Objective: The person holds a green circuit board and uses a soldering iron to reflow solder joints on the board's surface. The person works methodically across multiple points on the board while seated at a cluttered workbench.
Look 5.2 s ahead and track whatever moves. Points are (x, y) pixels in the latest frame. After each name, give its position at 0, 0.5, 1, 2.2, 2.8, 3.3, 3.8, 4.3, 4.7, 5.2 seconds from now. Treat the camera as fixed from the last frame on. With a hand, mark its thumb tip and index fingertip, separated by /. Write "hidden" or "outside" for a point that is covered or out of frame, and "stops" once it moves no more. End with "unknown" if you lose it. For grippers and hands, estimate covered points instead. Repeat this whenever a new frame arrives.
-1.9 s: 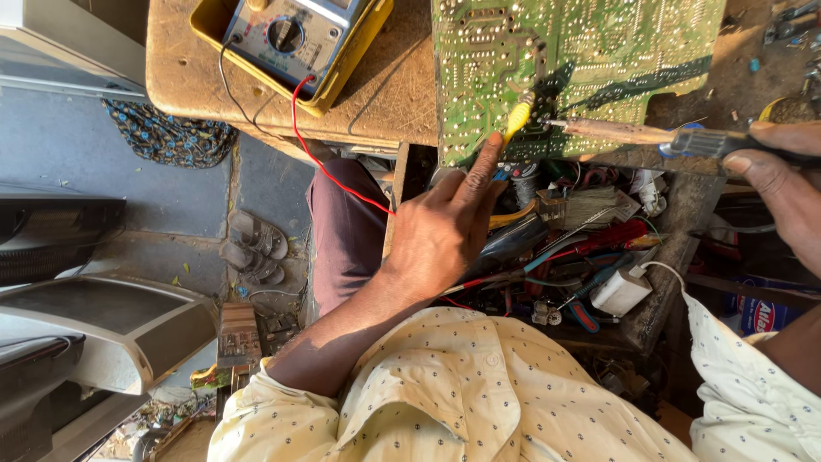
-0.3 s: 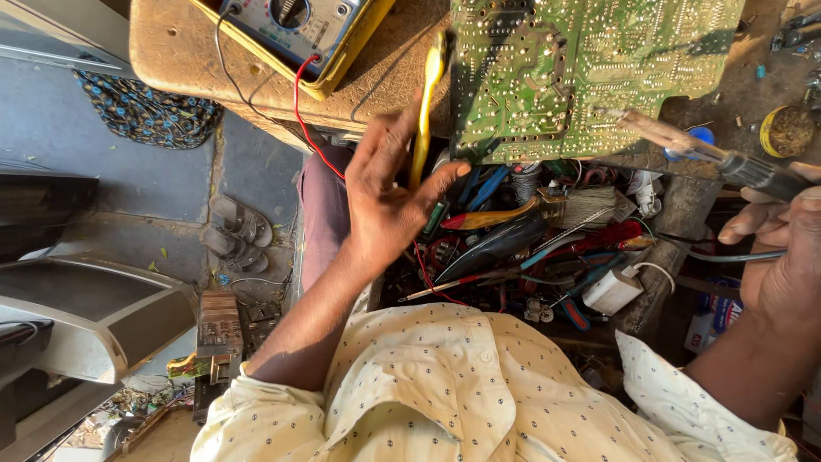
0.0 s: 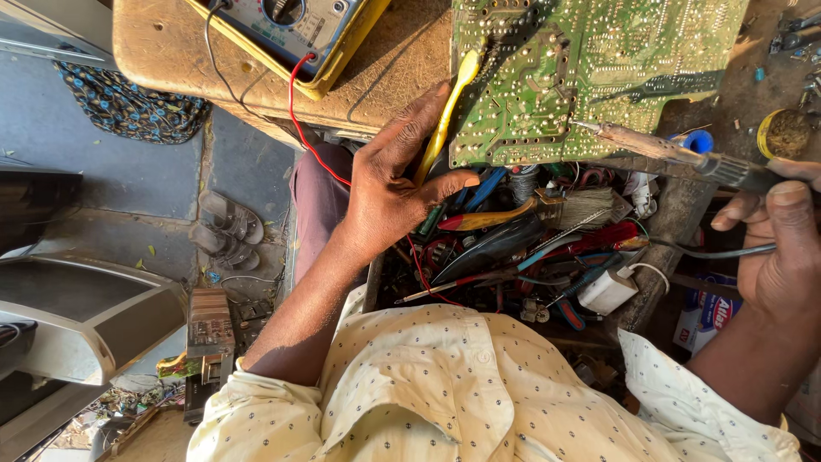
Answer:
green circuit board: (588, 74) (588, 74) (588, 74) outside (725, 118) (623, 59) (608, 39) (595, 17) (590, 17) outside
soldering iron: (706, 163) (592, 90) (685, 62) outside outside (775, 163) (752, 133) (738, 102) (734, 80) (731, 63)
yellow toothbrush: (443, 126) (311, 31) (374, 82) (689, 382) hidden hidden hidden hidden hidden hidden
left hand: (470, 188)/(438, 94) (350, 93)/outside (377, 105)/(368, 43) (662, 271)/(680, 279) (535, 179)/(598, 168) (463, 128)/(514, 118) (453, 110)/(516, 97) (446, 91)/(509, 72) (450, 92)/(503, 77) (455, 62)/(513, 50)
right hand: (748, 201)/(733, 198) (660, 108)/(653, 106) (775, 83)/(744, 96) outside outside outside outside outside (810, 47)/(800, 48) (775, 46)/(770, 47)

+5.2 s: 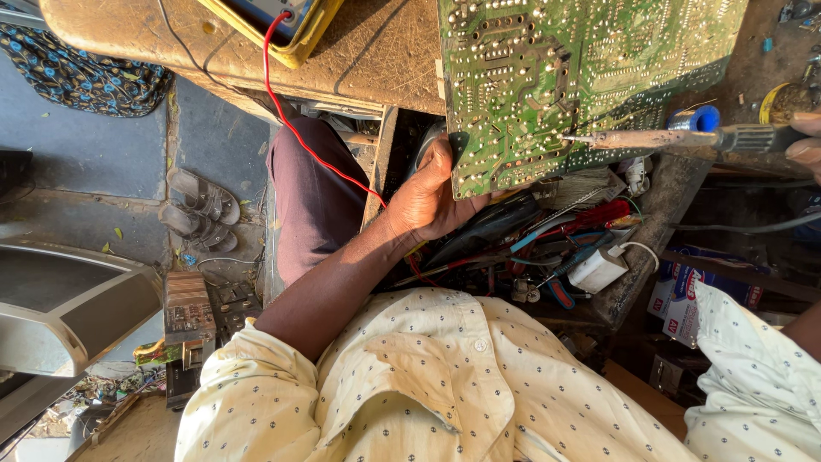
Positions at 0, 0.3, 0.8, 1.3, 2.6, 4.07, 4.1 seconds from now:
green circuit board: (580, 86) (578, 67) (600, 64) (610, 42) (651, 56) (747, 143) (747, 143)
soldering iron: (716, 139) (709, 135) (721, 133) (729, 122) (767, 152) outside outside
left hand: (435, 148)/(497, 129) (438, 125)/(499, 106) (459, 129)/(477, 139) (465, 111)/(514, 87) (491, 121)/(516, 96) (532, 215)/(556, 196) (532, 216)/(555, 197)
right hand: (759, 131)/(754, 128) (755, 132)/(749, 129) (759, 129)/(753, 124) (765, 124)/(758, 120) outside outside outside

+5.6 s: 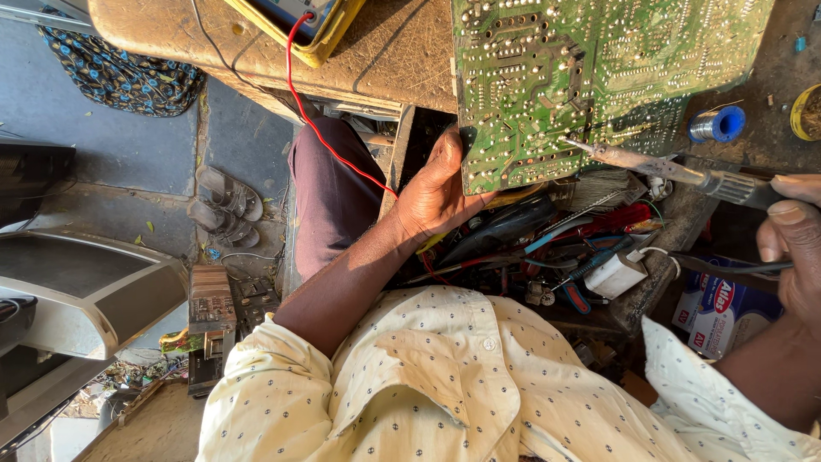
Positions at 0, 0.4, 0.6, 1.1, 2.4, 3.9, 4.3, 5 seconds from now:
green circuit board: (599, 85) (609, 88) (606, 94) (580, 98) (623, 28) outside (654, 8) (649, 30)
soldering iron: (706, 181) (723, 166) (722, 165) (712, 160) (737, 135) (748, 112) stops
left hand: (452, 147)/(482, 117) (462, 148)/(483, 132) (458, 148)/(486, 130) (432, 152)/(476, 124) (457, 103)/(494, 78) (489, 64)/(526, 59) (480, 76)/(524, 74) (480, 86)/(515, 79)
right hand: (786, 210)/(777, 196) (779, 167)/(785, 155) (774, 153)/(781, 139) (743, 145)/(746, 121) (782, 136)/(777, 151) (803, 130)/(816, 117) (809, 135)/outside (803, 117)/(810, 96)

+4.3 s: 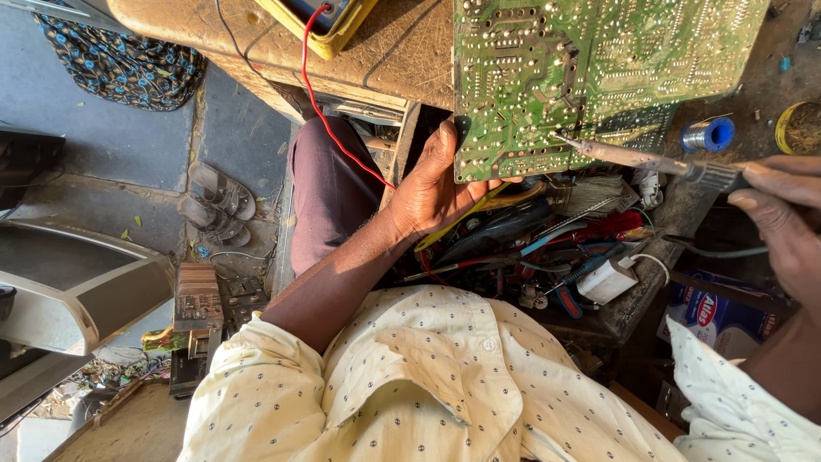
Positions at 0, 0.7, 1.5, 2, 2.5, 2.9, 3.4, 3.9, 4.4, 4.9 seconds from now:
green circuit board: (598, 80) (588, 104) (575, 118) (571, 145) (567, 146) (561, 140) (554, 134) (555, 136) (561, 126) (577, 109)
soldering iron: (690, 169) (691, 169) (694, 162) (688, 156) (683, 155) (678, 151) (678, 150) (683, 142) (683, 101) (704, 85)
left hand: (443, 130)/(487, 127) (440, 142)/(474, 135) (508, 208)/(483, 138) (508, 222)/(482, 157) (506, 222)/(483, 165) (503, 217)/(478, 164) (496, 214)/(470, 157) (497, 217)/(470, 160) (502, 210)/(474, 153) (515, 196)/(489, 138)
right hand: (745, 194)/(755, 186) (738, 178)/(744, 159) (726, 158)/(743, 146) (698, 129)/(717, 115) (699, 123)/(715, 110) (695, 120)/(712, 106) (693, 111)/(709, 97) (687, 94)/(704, 77) (690, 84)/(708, 66) (701, 73)/(716, 55)

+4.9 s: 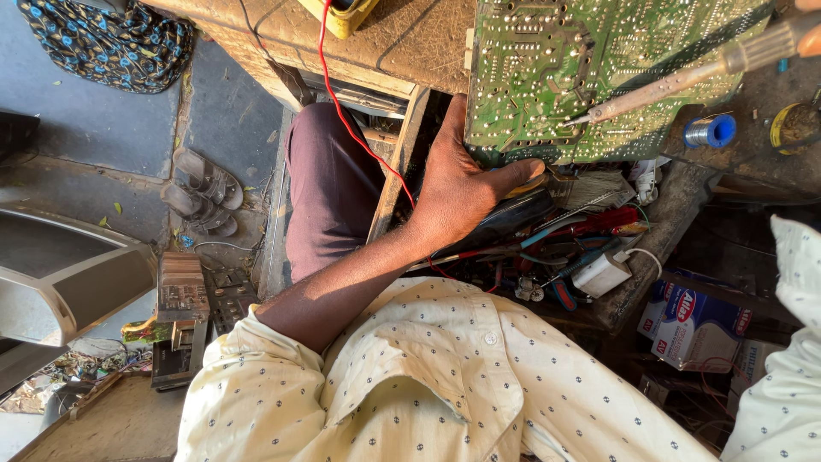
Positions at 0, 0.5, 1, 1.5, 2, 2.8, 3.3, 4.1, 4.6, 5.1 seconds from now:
green circuit board: (608, 77) (620, 18) outside outside outside outside outside outside outside outside
soldering iron: (721, 64) (720, 94) (724, 97) (731, 105) (735, 97) (737, 89) (728, 93) (729, 88) (737, 86) (726, 94)
left hand: (538, 167)/(514, 107) (545, 118)/(521, 44) (576, 80)/outside (618, 48)/outside (647, 22)/outside outside outside outside outside outside
right hand: (720, 51)/(734, 34) (751, 72)/(759, 57) (766, 113)/(776, 103) (758, 128)/(767, 117) (756, 129)/(776, 118) (759, 125)/(774, 114) (748, 128)/(761, 116) (751, 124)/(765, 111) (757, 118)/(773, 103) (759, 124)/(762, 116)

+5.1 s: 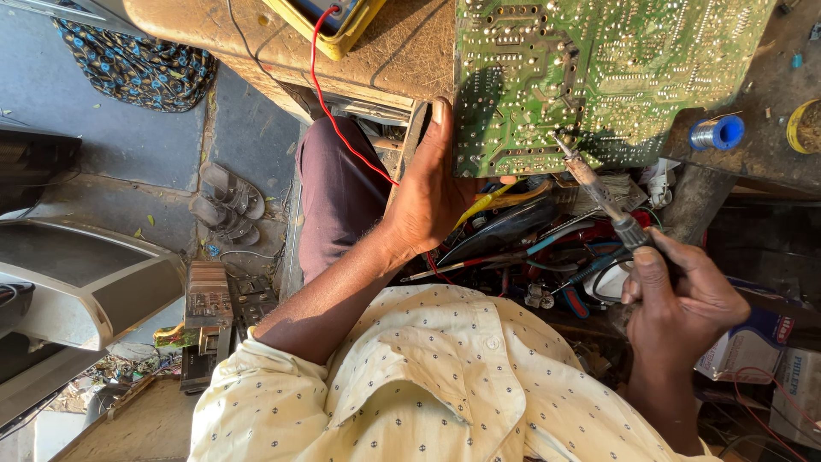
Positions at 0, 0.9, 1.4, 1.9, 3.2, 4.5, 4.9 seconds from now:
green circuit board: (600, 80) (576, 106) (578, 106) (582, 108) (577, 117) stops
soldering iron: (621, 219) (656, 221) (654, 219) (684, 198) (685, 206) stops
left hand: (439, 108)/(496, 96) (432, 135)/(492, 123) (429, 140)/(488, 133) (434, 142)/(489, 146) (429, 160)/(471, 152) (427, 162)/(473, 155) (424, 163)/(452, 156)
right hand: (645, 249)/(649, 241) (697, 244)/(695, 241) (695, 246)/(697, 244) (729, 219)/(735, 216) (729, 226)/(739, 216) (724, 218)/(733, 206) (724, 223)/(736, 214)

